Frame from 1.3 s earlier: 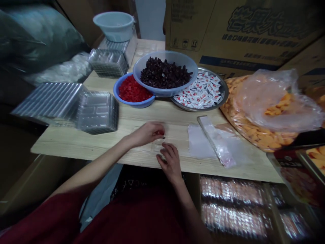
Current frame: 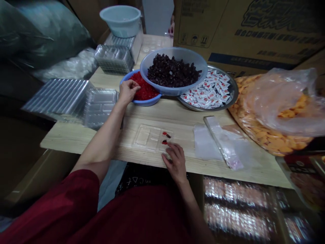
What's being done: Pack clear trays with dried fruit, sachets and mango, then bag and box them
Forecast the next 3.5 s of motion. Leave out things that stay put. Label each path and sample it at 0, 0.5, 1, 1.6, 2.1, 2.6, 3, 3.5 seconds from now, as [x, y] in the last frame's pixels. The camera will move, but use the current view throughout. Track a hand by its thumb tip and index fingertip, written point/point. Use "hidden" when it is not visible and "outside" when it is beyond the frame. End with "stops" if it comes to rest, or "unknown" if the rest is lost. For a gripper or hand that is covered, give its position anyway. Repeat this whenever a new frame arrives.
red dried fruit piece: hidden [144, 92] [165, 147] stops
small white and red sachet: hidden hidden hidden hidden hidden [213, 96] [202, 101] [152, 126]
left hand: [138, 88]/[137, 87] [144, 97]/[144, 95] [164, 148]/[169, 146] [151, 138]/[152, 137] [134, 140]/[137, 138] [135, 134]/[137, 133] [153, 128]/[153, 120] [150, 125]/[151, 126]
right hand: [164, 154]/[164, 151] [165, 155]/[164, 151] [165, 154]/[165, 150] [164, 155]/[163, 147] [198, 102]/[200, 97] [212, 97]/[211, 92] [195, 105]/[199, 102] [162, 137]/[161, 138]

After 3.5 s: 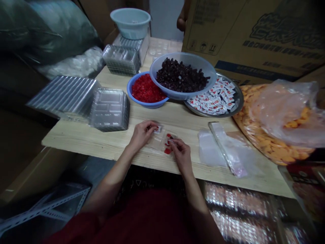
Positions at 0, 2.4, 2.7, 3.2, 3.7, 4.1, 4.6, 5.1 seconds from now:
small white and red sachet: [158, 129] [162, 136] stops
orange mango pieces: hidden hidden hidden [312, 123] [311, 125] [322, 134] [195, 143] [179, 144]
orange mango slice: hidden hidden hidden hidden hidden hidden [192, 138] [152, 132]
left hand: [157, 128]/[158, 129] [143, 143]/[144, 139] [144, 143]/[145, 139] [143, 143]/[143, 139] [142, 143]/[143, 139] [151, 139]/[149, 135] [183, 138]/[184, 133] [152, 133]/[153, 127]

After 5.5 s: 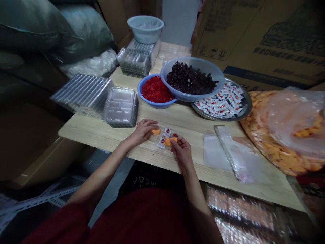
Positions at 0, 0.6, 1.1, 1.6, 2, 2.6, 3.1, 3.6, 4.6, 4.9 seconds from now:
orange mango pieces: [171, 141] [157, 131] [155, 137] [155, 143] stops
orange mango slice: [156, 131] [150, 133] [155, 131] [157, 136] stops
clear plastic tray lid: hidden hidden hidden [120, 104] [120, 104] [120, 104] [120, 104] [120, 104] [113, 105] [150, 123]
left hand: [154, 132]/[159, 129] [148, 134]/[152, 132] [151, 134]/[154, 132] [143, 124]/[145, 115] [133, 116]/[130, 119] [121, 122]/[121, 123] [120, 116]/[121, 118] [125, 120]/[125, 122] [101, 107]/[103, 109] [136, 165]/[141, 165]
right hand: [171, 141]/[174, 142] [162, 127]/[162, 124] [160, 131]/[157, 128] [175, 132]/[167, 129] [161, 151]/[166, 132] [168, 156]/[173, 135] [168, 154]/[172, 135] [168, 154]/[171, 136] [162, 154]/[172, 133] [153, 145]/[144, 137]

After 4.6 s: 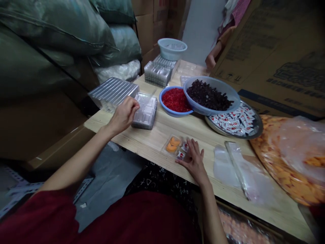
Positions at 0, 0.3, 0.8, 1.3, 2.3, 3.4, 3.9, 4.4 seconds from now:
clear plastic compartment tray: [182, 150] [182, 150] [182, 150] [182, 150] [191, 163] [182, 154] [183, 153] [189, 158]
red dried fruit piece: [191, 164] [191, 164] [191, 164] [191, 164] [199, 177] [196, 161] [196, 159] [200, 163]
small white and red sachet: [185, 146] [185, 146] [185, 146] [185, 146] [192, 158] [182, 148] [183, 146] [189, 150]
small white and red sachet: [181, 155] [181, 155] [181, 155] [181, 155] [186, 170] [180, 160] [181, 159] [185, 162]
orange mango pieces: [172, 148] [172, 148] [172, 148] [172, 148] [177, 163] [170, 161] [170, 159] [174, 162]
orange mango slice: [175, 142] [175, 142] [175, 142] [175, 142] [180, 155] [169, 150] [170, 148] [174, 152]
clear plastic tray lid: [144, 107] [175, 127] [180, 157] [183, 151] [186, 163] [176, 154] [176, 152] [180, 156]
left hand: [138, 108]/[138, 109] [164, 161]/[168, 162] [168, 141]/[165, 134] [168, 145]/[167, 141] [178, 159]/[173, 151] [171, 157]/[172, 151] [171, 156]/[172, 150] [175, 159]/[175, 153]
right hand: [177, 158]/[187, 141] [176, 147]/[165, 139] [197, 159]/[196, 152] [203, 151]/[204, 146] [202, 159]/[201, 155] [218, 163]/[217, 166] [222, 168]/[226, 169] [225, 168]/[224, 166]

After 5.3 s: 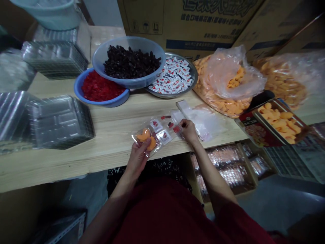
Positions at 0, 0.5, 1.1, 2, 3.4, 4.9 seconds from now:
clear plastic compartment tray: [156, 134] [160, 132] [166, 133] [171, 132] [182, 129] [279, 178]
red dried fruit piece: [171, 125] [171, 126] [175, 126] [181, 127] [191, 125] hidden
red dried fruit piece: [176, 129] [175, 130] [180, 131] [186, 131] [195, 130] hidden
small white and red sachet: [156, 125] [159, 126] [166, 127] [169, 125] [180, 123] hidden
small white and red sachet: [164, 136] [166, 136] [172, 138] [177, 135] [186, 133] hidden
orange mango pieces: [151, 144] [153, 142] [160, 143] [165, 141] [175, 136] hidden
orange mango slice: [144, 136] [147, 134] [155, 134] [159, 133] [171, 130] hidden
clear plastic tray lid: [156, 133] [160, 131] [166, 132] [171, 131] [182, 128] [279, 177]
clear plastic packaging bag: [189, 124] [189, 124] [189, 124] [186, 125] [181, 129] [281, 179]
left hand: [151, 138]/[150, 133] [156, 137]/[155, 134] [164, 139]/[163, 138] [167, 135]/[167, 136] [159, 130]/[167, 133] [163, 149]/[160, 147]
right hand: [177, 126]/[181, 128] [181, 124]/[182, 126] [178, 121]/[176, 123] [190, 132]/[186, 131] [169, 147]/[165, 144] [301, 191]/[295, 184]

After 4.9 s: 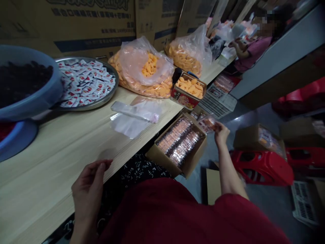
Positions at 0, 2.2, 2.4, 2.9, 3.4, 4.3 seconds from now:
left hand: [106, 164]/[105, 163] [106, 171]/[105, 170] [95, 177]/[92, 175] unknown
right hand: [217, 125]/[215, 122] [202, 127]/[201, 128] [188, 126]/[189, 125] [134, 163]/[130, 159] [93, 180]/[90, 177] [94, 179]/[95, 172]

